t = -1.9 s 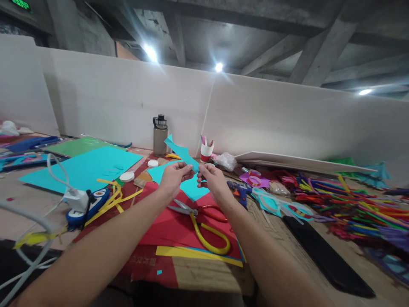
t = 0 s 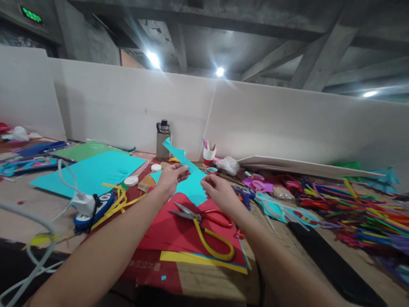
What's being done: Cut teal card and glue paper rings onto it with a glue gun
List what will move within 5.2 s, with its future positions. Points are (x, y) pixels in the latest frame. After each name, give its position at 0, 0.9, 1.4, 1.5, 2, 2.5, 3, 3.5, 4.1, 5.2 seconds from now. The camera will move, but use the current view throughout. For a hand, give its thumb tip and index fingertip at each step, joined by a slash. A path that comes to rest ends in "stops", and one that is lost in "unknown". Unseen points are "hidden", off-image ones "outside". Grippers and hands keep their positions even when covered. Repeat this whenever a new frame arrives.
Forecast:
irregular teal card strip: (181, 157) (181, 155) (187, 157) (188, 158) (194, 163) (193, 161) (192, 161) (192, 159) (182, 154) (179, 151)
scissors with yellow and red handles: (206, 227) (206, 227) (206, 227) (206, 227) (206, 227) (206, 227) (206, 227) (206, 227) (205, 225) (212, 196)
left hand: (189, 165)/(185, 166) (189, 164)/(185, 166) (195, 169)/(190, 171) (196, 170)/(191, 172) (195, 168)/(195, 173) (199, 171)/(196, 174) (198, 171)/(195, 174) (198, 171)/(195, 173) (188, 163)/(185, 165) (185, 159)/(183, 161)
right hand: (202, 182)/(203, 186) (207, 191)/(204, 188) (199, 172)/(199, 176) (200, 173)/(199, 178) (200, 175)/(202, 181) (200, 176)/(202, 181) (199, 176)/(201, 181) (199, 176)/(201, 182) (212, 232)/(203, 224) (204, 197)/(202, 194)

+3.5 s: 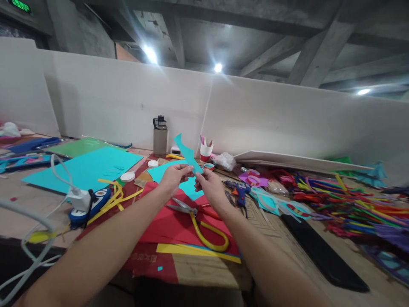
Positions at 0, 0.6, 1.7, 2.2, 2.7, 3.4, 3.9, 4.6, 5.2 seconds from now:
irregular teal card strip: (189, 155) (178, 150) (176, 147) (182, 151) stops
scissors with yellow and red handles: (201, 220) (201, 219) (208, 191) stops
left hand: (194, 167)/(191, 169) (184, 160)/(181, 161) (181, 155)/(179, 157) (188, 161)/(185, 163) stops
right hand: (195, 172)/(197, 178) (208, 226)/(199, 218) (200, 192)/(199, 190) (197, 192)/(195, 191) stops

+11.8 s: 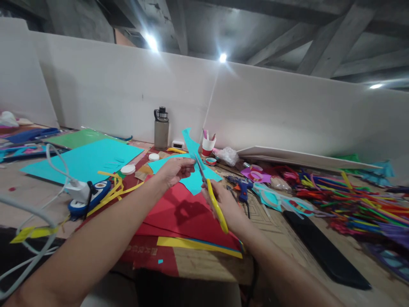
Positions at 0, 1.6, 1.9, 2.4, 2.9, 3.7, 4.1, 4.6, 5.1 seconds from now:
irregular teal card strip: (192, 149) (209, 164) (207, 165) (207, 166) (207, 166) (212, 172) stops
scissors with yellow and red handles: (210, 188) hidden (225, 181) (224, 181) (223, 181) (229, 181) stops
left hand: (195, 160)/(192, 162) (211, 172)/(205, 175) (207, 169)/(202, 170) (205, 166)/(201, 166) (207, 166)/(201, 168) (213, 174)/(207, 177) (213, 174)/(208, 178) (213, 174)/(208, 178) (214, 177)/(207, 181)

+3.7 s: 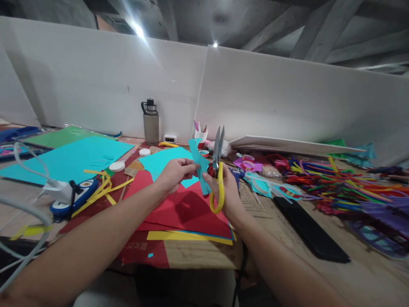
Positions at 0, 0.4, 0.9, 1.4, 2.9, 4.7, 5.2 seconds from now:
irregular teal card strip: (200, 165) (202, 165) (201, 165) (200, 165) (201, 164) (187, 154) (168, 142)
scissors with yellow and red handles: (217, 172) (217, 173) (217, 171) (216, 171) (214, 172) hidden (204, 184)
left hand: (201, 166)/(196, 169) (202, 166)/(197, 170) (201, 166)/(197, 170) (203, 169)/(197, 174) (202, 169)/(198, 173) (188, 155)/(183, 160) (171, 144)/(167, 147)

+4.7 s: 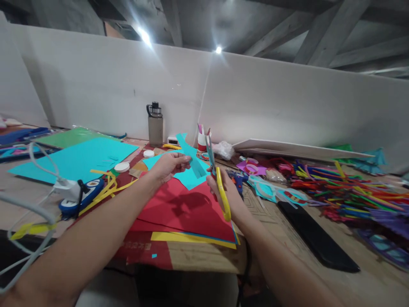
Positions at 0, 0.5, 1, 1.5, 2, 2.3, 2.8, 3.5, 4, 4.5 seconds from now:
irregular teal card strip: (191, 156) (173, 144) (177, 145) (181, 147) (188, 153) stops
left hand: (193, 157)/(187, 162) (175, 146)/(171, 149) (180, 149)/(175, 152) (184, 152)/(179, 156) (193, 157)/(187, 161) stops

